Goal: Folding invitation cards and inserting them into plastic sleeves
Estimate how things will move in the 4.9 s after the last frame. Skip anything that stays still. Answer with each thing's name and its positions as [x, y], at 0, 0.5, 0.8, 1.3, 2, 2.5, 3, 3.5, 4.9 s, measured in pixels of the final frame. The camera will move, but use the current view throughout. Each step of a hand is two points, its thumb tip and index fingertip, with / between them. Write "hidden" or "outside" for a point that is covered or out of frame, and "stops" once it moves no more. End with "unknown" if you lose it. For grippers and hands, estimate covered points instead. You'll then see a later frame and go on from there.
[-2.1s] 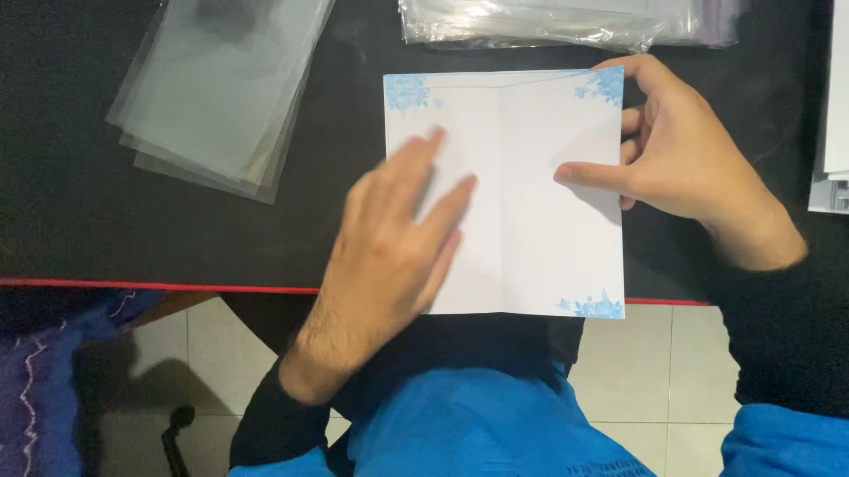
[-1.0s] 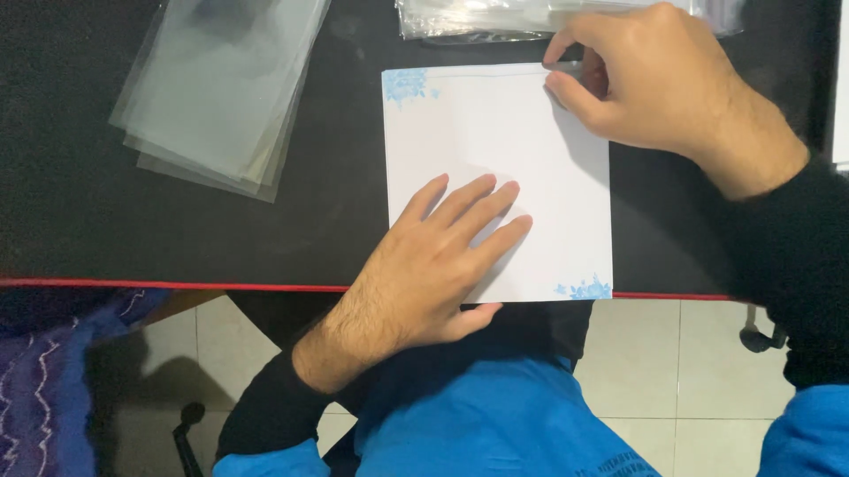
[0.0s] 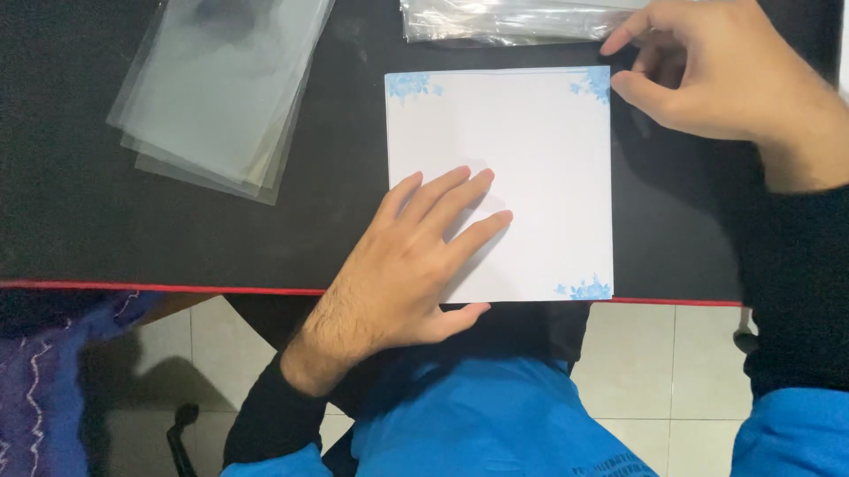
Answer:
left hand: [486, 308]/[505, 216] [491, 307]/[503, 216] [491, 309]/[504, 214] [497, 292]/[500, 210] [487, 223]/[493, 143] [497, 176]/[507, 91] [499, 186]/[511, 101] [497, 196]/[522, 123] [502, 289]/[502, 189]
right hand: [623, 81]/[614, 44] [605, 90]/[607, 67] [602, 95]/[604, 67] [505, 290]/[490, 132] [504, 297]/[498, 202] [502, 348]/[483, 262] [491, 390]/[498, 271] [491, 279]/[516, 168] [498, 270]/[509, 165]

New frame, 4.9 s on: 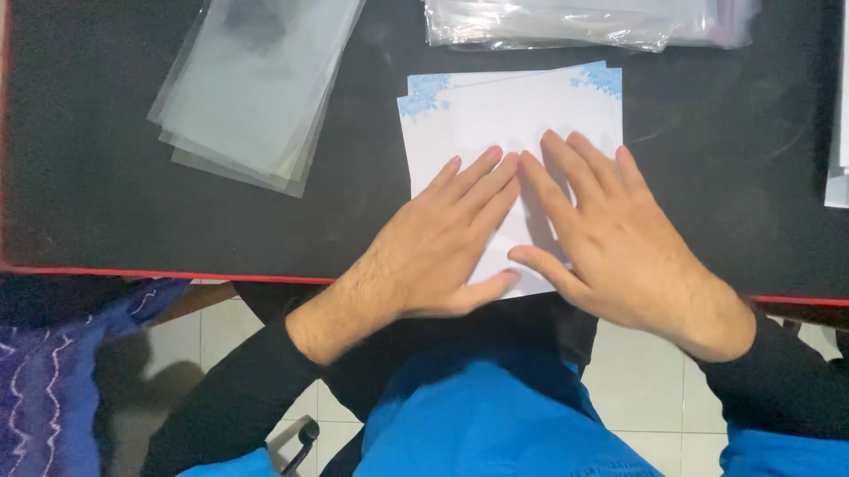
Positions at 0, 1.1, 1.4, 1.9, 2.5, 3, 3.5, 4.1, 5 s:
left hand: [517, 276]/[518, 179] [465, 301]/[511, 222] [477, 229]/[485, 140] [448, 134]/[437, 57] [441, 127]/[431, 71] [399, 160]/[440, 71] [403, 131]/[438, 69] [405, 133]/[441, 69] [498, 196]/[520, 130]
right hand: [513, 257]/[524, 156] [580, 94]/[594, 68] [638, 50]/[637, 47] [691, 250]/[664, 191] [695, 252]/[662, 191] [608, 311]/[650, 199] [615, 304]/[655, 192] [668, 135]/[657, 86] [543, 253]/[532, 203]

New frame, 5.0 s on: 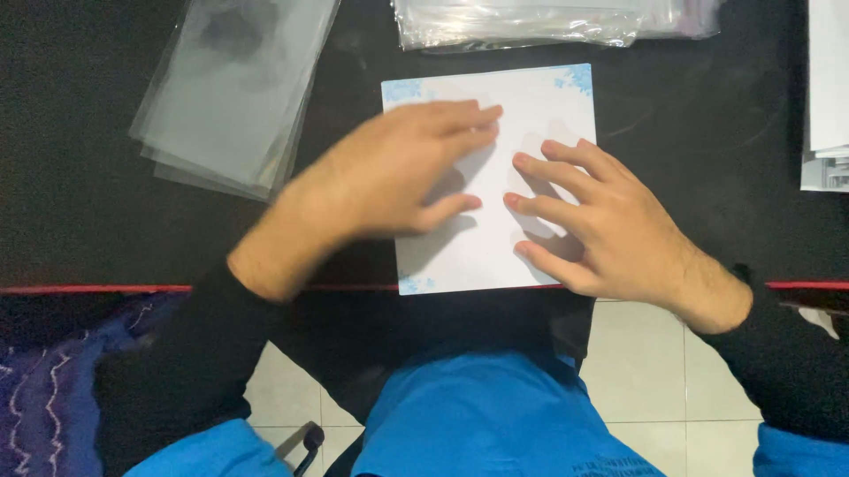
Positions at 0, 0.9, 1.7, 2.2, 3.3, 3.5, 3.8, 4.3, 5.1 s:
folded card with green leaf cover and blue floral interior: hidden hidden [478, 109] [416, 157] [429, 177] [430, 177] [431, 177] [441, 190] hidden
clear plastic sleeve: hidden hidden [508, 102] [457, 154] [463, 169] [463, 170] [465, 170] [473, 183] [292, 156]
left hand: [475, 196]/[492, 131] [477, 60]/outside [496, 158]/[489, 34] [457, 131]/[481, 88] [465, 148]/[495, 89] [465, 150]/[496, 84] [466, 148]/[498, 85] [485, 165]/[520, 108] [323, 109]/[334, 34]
right hand: [520, 250]/[508, 201] [512, 316]/[497, 273] [608, 95]/[569, 29] [592, 71]/[574, 55] [587, 96]/[590, 75] [584, 98]/[595, 78] [584, 120]/[583, 93] [566, 157]/[552, 144] unknown

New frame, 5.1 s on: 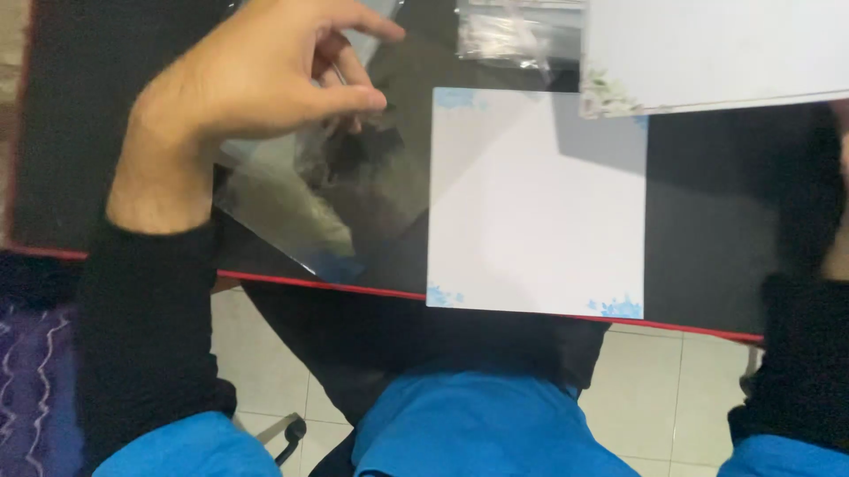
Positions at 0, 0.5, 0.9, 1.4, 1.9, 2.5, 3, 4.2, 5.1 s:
folded card with green leaf cover and blue floral interior: hidden hidden [610, 177] [558, 186] [591, 194] [606, 207] [618, 241] [571, 243] [545, 213]
clear plastic sleeve: [338, 152] [312, 103] [291, 63] stops

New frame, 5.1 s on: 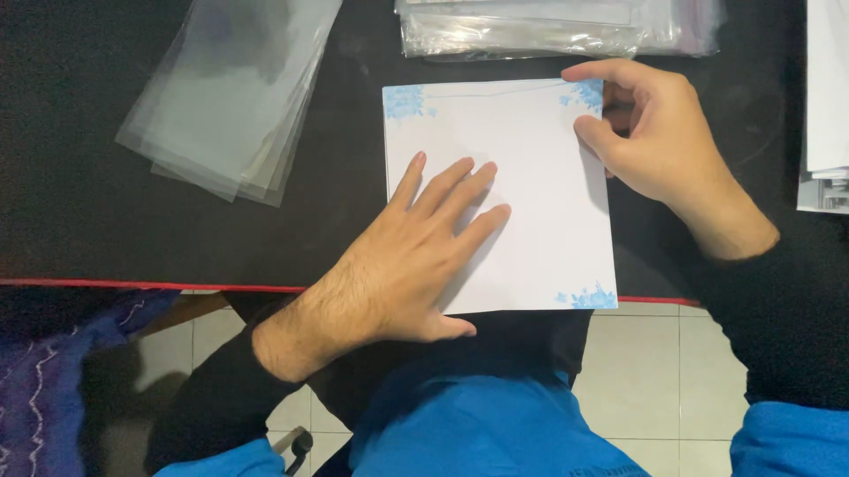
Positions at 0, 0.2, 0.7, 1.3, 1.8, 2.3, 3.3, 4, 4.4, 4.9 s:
left hand: [469, 336]/[504, 208] [484, 330]/[513, 180] [497, 138]/[489, 68] [490, 129]/[494, 75] [501, 127]/[497, 79] [505, 140]/[503, 77] [509, 136]/[540, 76] [508, 208]/[493, 100] [495, 161]/[494, 93] [500, 223]/[493, 179]
right hand: [584, 121]/[562, 79] [585, 118]/[564, 78] [580, 118]/[568, 64] [578, 295]/[583, 168] [547, 307]/[542, 230] [543, 307]/[547, 230] [487, 298]/[486, 270] [485, 297]/[487, 267] [479, 305]/[481, 280] [470, 317]/[483, 279]

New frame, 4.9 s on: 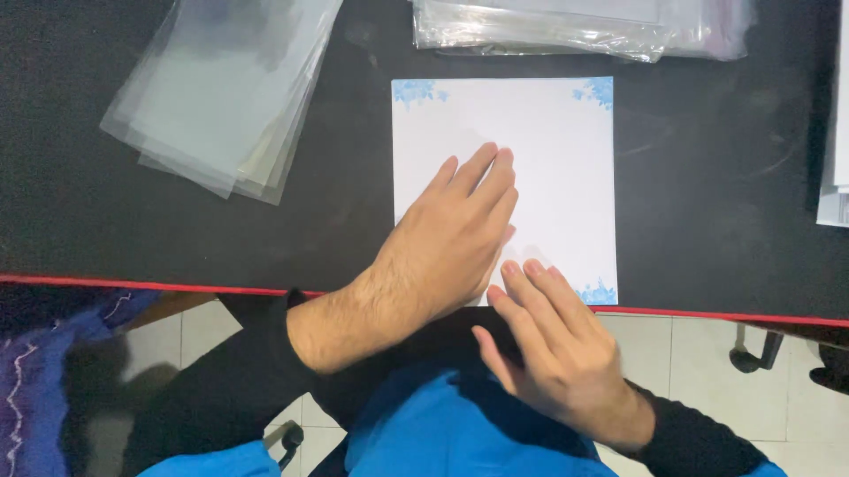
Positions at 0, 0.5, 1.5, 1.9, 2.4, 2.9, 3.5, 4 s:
left hand: [511, 230]/[506, 184] [515, 232]/[512, 200] [499, 285]/[500, 285] [503, 293]/[495, 314] [491, 296]/[496, 290] [477, 298]/[484, 282] [473, 300]/[474, 275] [516, 271]/[515, 265]
right hand: [478, 327]/[493, 290] [536, 273]/[514, 188] [493, 194]/[487, 113] [483, 189]/[486, 96] [485, 186]/[487, 94] [485, 186]/[485, 92] [487, 191]/[479, 97] [489, 209]/[481, 96]

